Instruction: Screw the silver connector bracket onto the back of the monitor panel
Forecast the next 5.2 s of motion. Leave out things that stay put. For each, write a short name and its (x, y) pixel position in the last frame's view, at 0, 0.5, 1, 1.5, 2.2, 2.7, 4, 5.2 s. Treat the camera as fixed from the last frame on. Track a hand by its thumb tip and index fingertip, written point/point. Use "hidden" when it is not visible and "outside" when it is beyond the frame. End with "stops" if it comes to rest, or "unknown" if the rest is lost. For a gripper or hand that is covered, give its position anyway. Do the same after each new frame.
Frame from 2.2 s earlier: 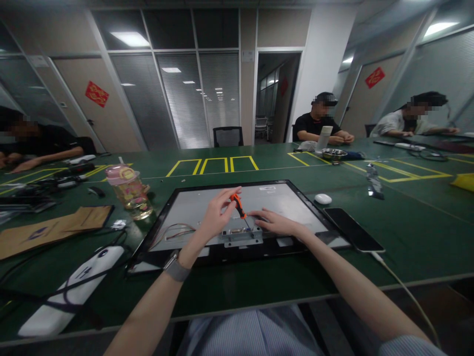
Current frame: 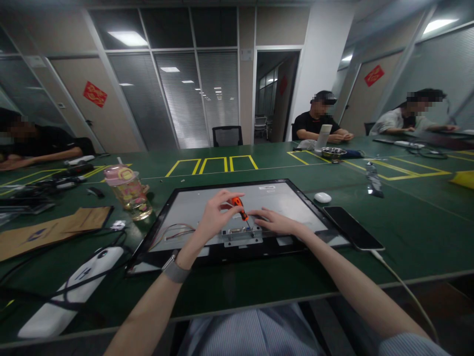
orange and black screwdriver: (242, 212) (242, 212) (241, 212) (246, 211) (245, 211) (238, 205) (219, 209) (223, 212)
left hand: (241, 207)/(244, 195) (241, 208)/(246, 194) (240, 207)/(244, 196) (243, 209)/(251, 193) (243, 209)/(247, 194) (234, 201)/(235, 183) (221, 202)/(216, 187) (219, 203)/(227, 190)

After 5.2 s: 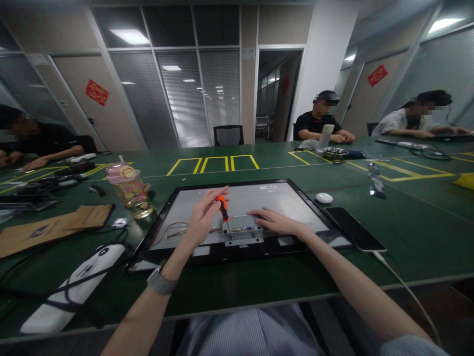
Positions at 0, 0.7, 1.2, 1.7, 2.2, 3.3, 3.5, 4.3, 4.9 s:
left hand: (220, 202)/(228, 189) (223, 204)/(228, 194) (219, 202)/(228, 190) (223, 206)/(228, 190) stops

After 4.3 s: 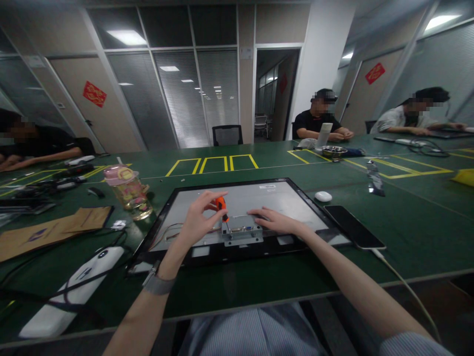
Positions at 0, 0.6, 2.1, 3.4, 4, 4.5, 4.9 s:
left hand: (225, 211)/(228, 194) (223, 208)/(228, 193) (219, 201)/(226, 195) stops

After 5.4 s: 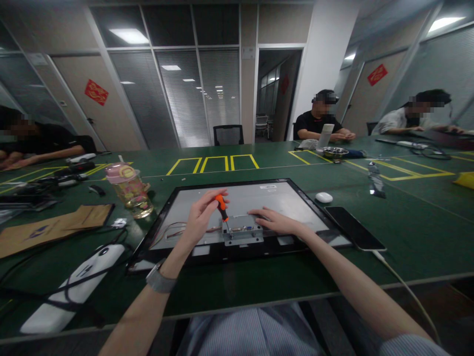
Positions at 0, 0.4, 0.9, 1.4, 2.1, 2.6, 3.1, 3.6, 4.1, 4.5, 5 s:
left hand: (218, 201)/(227, 191) (218, 201)/(227, 193) (222, 201)/(225, 199) (219, 199)/(225, 192) (222, 201)/(227, 199) (222, 200)/(226, 197) (218, 199)/(226, 191) (215, 198)/(225, 191) (216, 199)/(223, 192) (209, 198)/(222, 199) (221, 200)/(223, 198)

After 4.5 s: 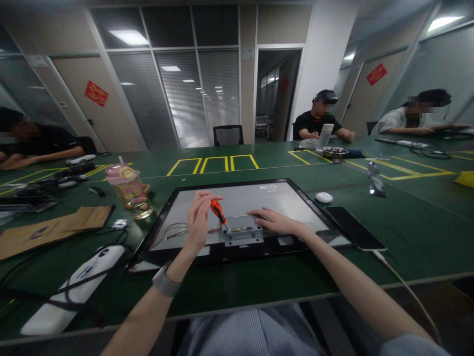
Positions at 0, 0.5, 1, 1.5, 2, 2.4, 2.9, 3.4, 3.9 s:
left hand: (209, 198)/(221, 200) (221, 201)/(223, 198) (217, 198)/(223, 194) (214, 198)/(221, 191) (214, 198)/(222, 193) (214, 197)/(221, 189) (215, 198)/(222, 195) (215, 198)/(223, 190) (219, 200)/(224, 191)

